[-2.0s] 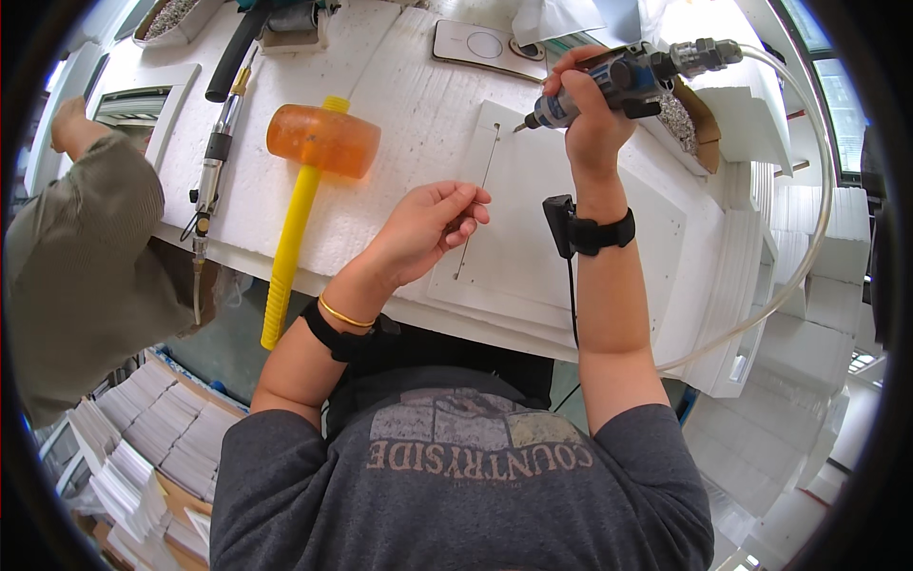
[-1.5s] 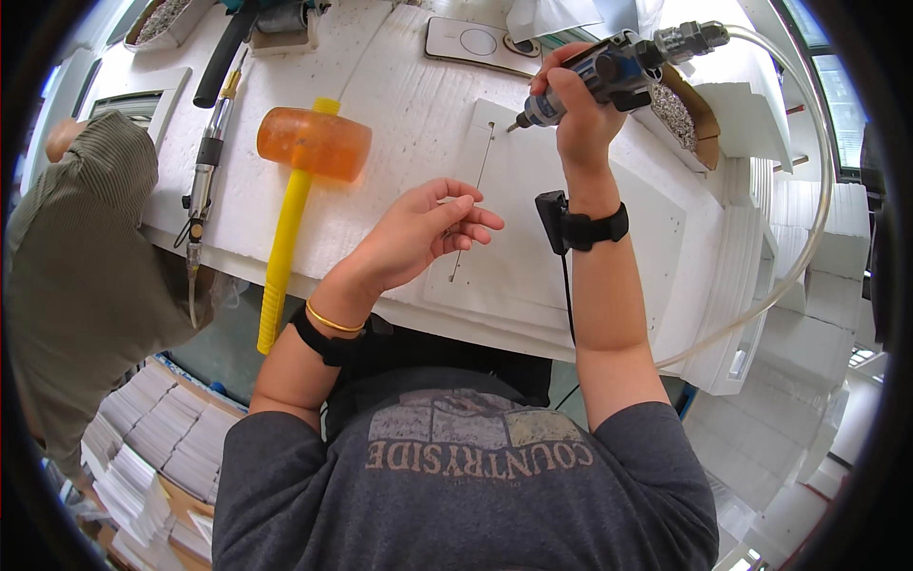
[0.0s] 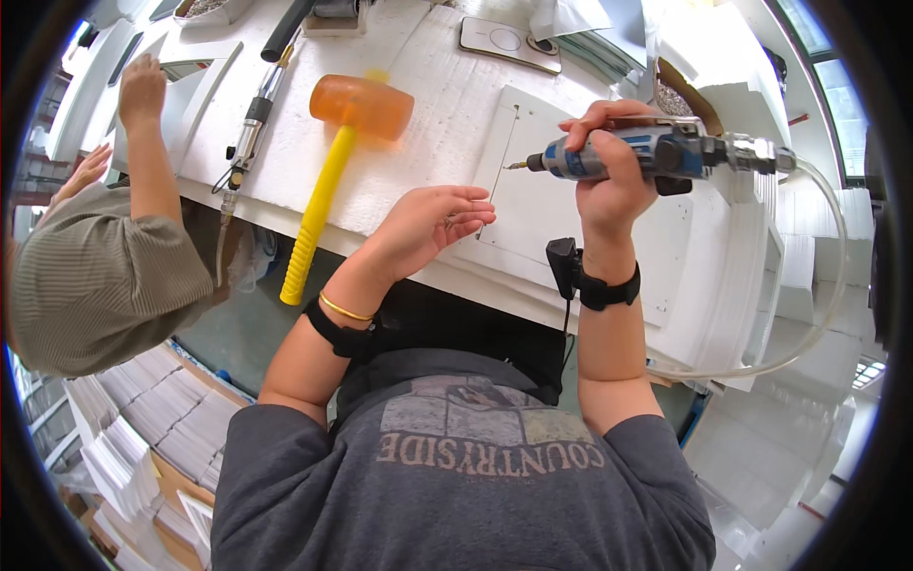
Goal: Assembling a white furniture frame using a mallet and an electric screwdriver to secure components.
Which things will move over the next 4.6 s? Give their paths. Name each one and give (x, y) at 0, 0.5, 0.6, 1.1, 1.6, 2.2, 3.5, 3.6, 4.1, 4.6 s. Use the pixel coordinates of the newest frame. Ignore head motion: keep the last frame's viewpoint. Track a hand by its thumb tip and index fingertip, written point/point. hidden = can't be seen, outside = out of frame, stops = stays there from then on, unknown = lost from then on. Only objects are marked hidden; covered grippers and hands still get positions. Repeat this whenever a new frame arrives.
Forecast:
blue and silver pneumatic screwdriver: (635, 154) (608, 132) (599, 129) (588, 118) (620, 134) (651, 216) (603, 202) (593, 195) (577, 180) (599, 183)
left hand: (464, 188)/(484, 196) (467, 190)/(479, 204) (464, 189)/(477, 206) (464, 190)/(479, 198) (473, 179)/(480, 196) (483, 174)/(491, 203) (425, 226)/(446, 215) (420, 223)/(440, 216) (428, 225)/(440, 219) (447, 220)/(454, 218)
right hand: (605, 139)/(606, 111) (564, 120)/(571, 102) (553, 118)/(560, 102) (542, 114)/(546, 101) (585, 118)/(586, 96) (632, 212)/(639, 160) (550, 195)/(559, 170) (539, 193)/(546, 168) (520, 184)/(524, 168) (552, 178)/(554, 152)

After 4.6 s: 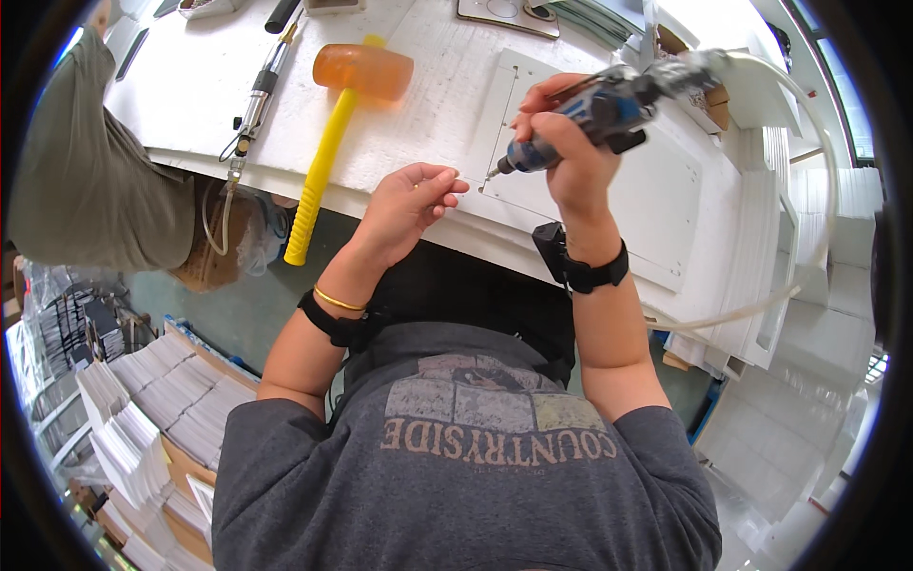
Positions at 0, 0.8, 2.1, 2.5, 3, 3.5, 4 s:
blue and silver pneumatic screwdriver: (593, 118) (643, 182) (594, 168) (577, 153) (619, 175) (548, 320) (562, 330)
left hand: (448, 175)/(455, 174) (474, 180)/(492, 195) (438, 186)/(453, 172) (436, 181)/(453, 166) (421, 172)/(440, 168) (489, 155)/(501, 164) (578, 161)/(582, 164)
right hand: (545, 115)/(545, 91) (632, 175)/(635, 128) (533, 162)/(545, 137) (519, 160)/(523, 138) (576, 179)/(579, 129) (574, 310)/(550, 306) (578, 318)/(553, 304)

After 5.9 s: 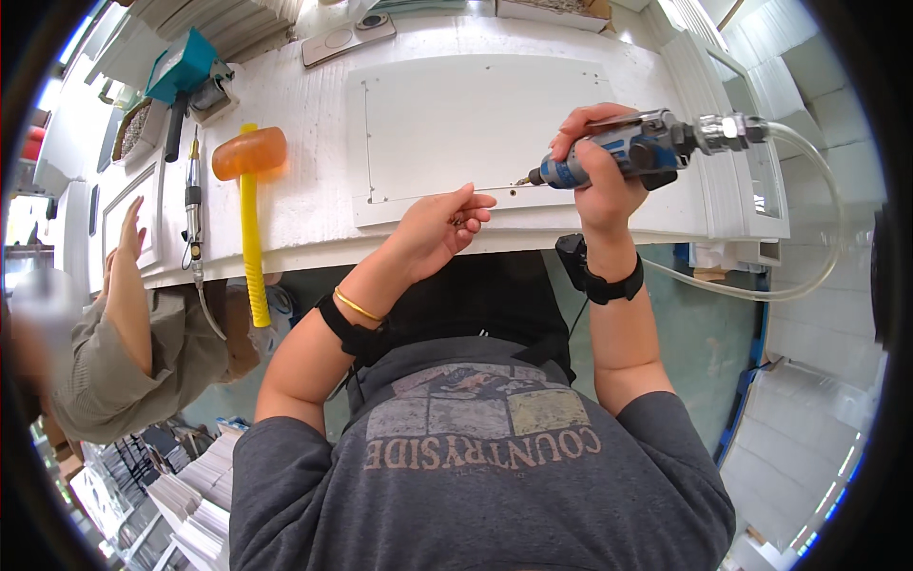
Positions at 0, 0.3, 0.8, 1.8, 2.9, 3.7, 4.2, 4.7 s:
blue and silver pneumatic screwdriver: (621, 153) (600, 142) (573, 122) (547, 228) (463, 285) stops
left hand: (469, 185)/(490, 204) (461, 193)/(478, 205) (456, 193)/(471, 206) (371, 167)/(383, 175) outside unknown
right hand: (589, 146)/(591, 115) (559, 137)/(564, 116) (527, 136)/(529, 121) (547, 220)/(528, 175) (867, 270)/(874, 270) unknown

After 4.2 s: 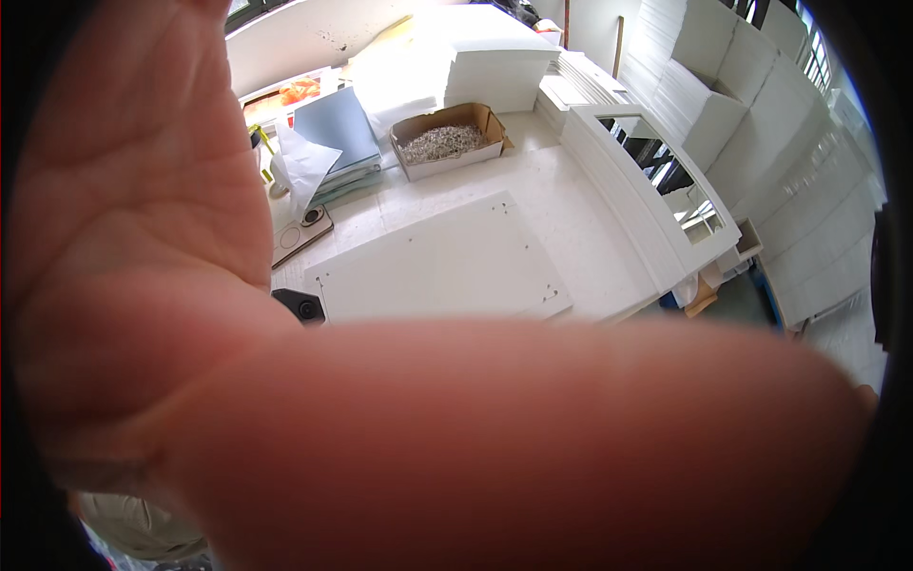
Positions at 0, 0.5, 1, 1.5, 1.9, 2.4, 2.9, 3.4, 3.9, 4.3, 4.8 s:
small white sheet: hidden hidden hidden hidden hidden (399, 91) (388, 84) (420, 17) (641, 162) (667, 169) (640, 151)
large white sheet: hidden hidden hidden hidden (494, 31) (495, 37) (500, 38) (586, 16) (761, 135) (746, 174) (702, 164)
right hand: (827, 407)/(831, 434) (809, 436)/(801, 473) (807, 471)/(786, 509) (656, 102)/(647, 105) (551, 64)/(557, 70) (528, 51)/(559, 62) (552, 33)/(565, 40) (641, 59)/(634, 58) (813, 233)/(809, 229) (799, 278)/(795, 273) (763, 245)/(758, 242)

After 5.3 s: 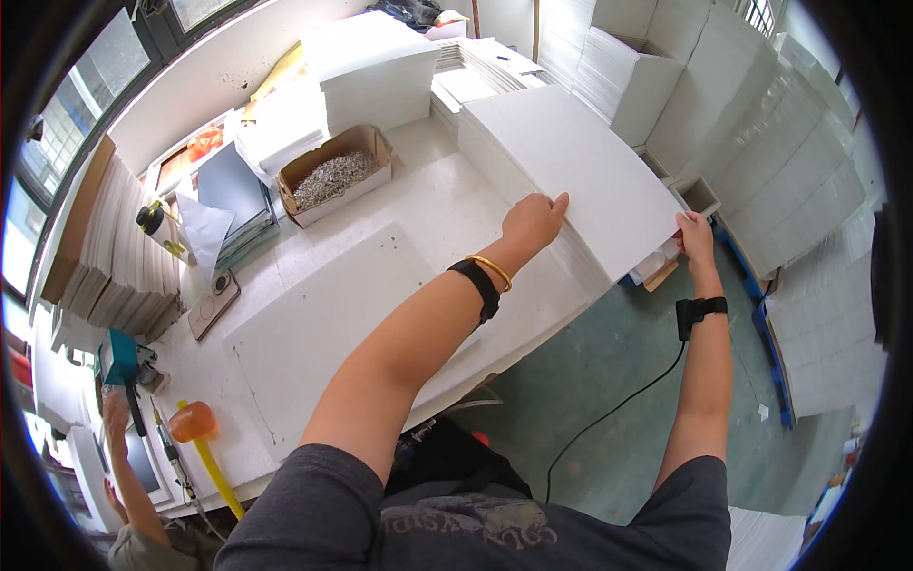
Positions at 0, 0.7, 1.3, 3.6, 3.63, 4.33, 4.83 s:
white mirrored door with backing panel: (335, 321) (335, 321) (335, 321) (634, 169) (640, 169) (615, 167) (594, 161)
large white sheet: (578, 171) (586, 172) (561, 186) (561, 186) (561, 186) hidden hidden
left hand: (566, 197)/(553, 229) (572, 195)/(562, 236) (282, 341)/(260, 344) (532, 190)/(499, 176) (541, 187)/(509, 180) (556, 188)/(534, 175) (555, 187)/(528, 167)
right hand: (681, 213)/(680, 217) (679, 209)/(681, 212) (481, 272)/(477, 265) (735, 245)/(726, 231) (735, 242)/(728, 227) (689, 217)/(688, 213) (673, 217)/(666, 210)

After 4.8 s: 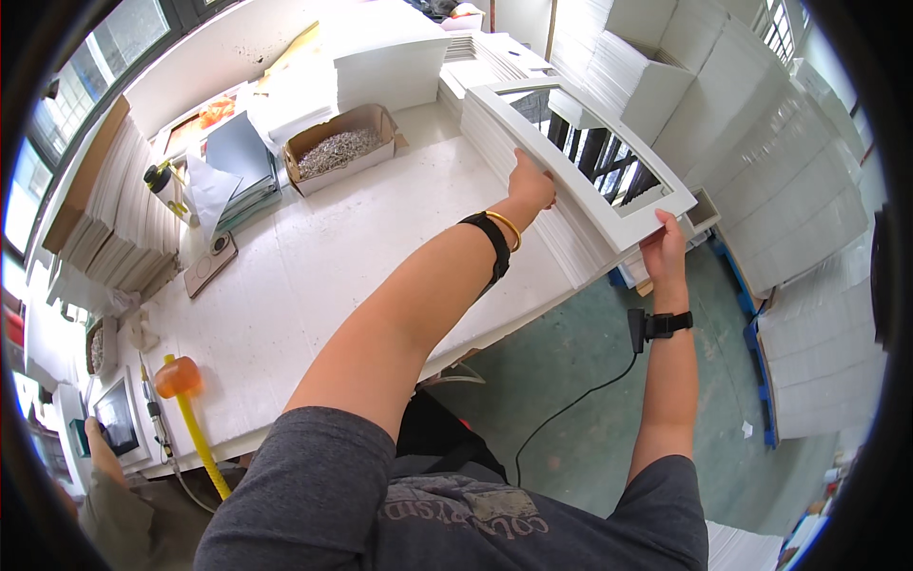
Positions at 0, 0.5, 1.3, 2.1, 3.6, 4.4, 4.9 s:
white mirrored door with backing panel: (582, 147) (573, 151) (580, 157) (526, 134) stops
empty white door frame: hidden hidden hidden hidden (472, 8) (273, 190) (324, 300)
left hand: (546, 174)/(521, 154) (541, 174)/(509, 146) (547, 180)/(513, 156) (403, 234)/(401, 237) (355, 271)/(351, 274) (386, 412)/(395, 401) (217, 232)/(218, 215)
right hand: (661, 212)/(655, 205) (648, 209)/(638, 207) (643, 214)/(646, 239) (448, 138)/(437, 148) (471, 48)/(479, 47) (426, 237)/(394, 208) (444, 333)/(414, 318)

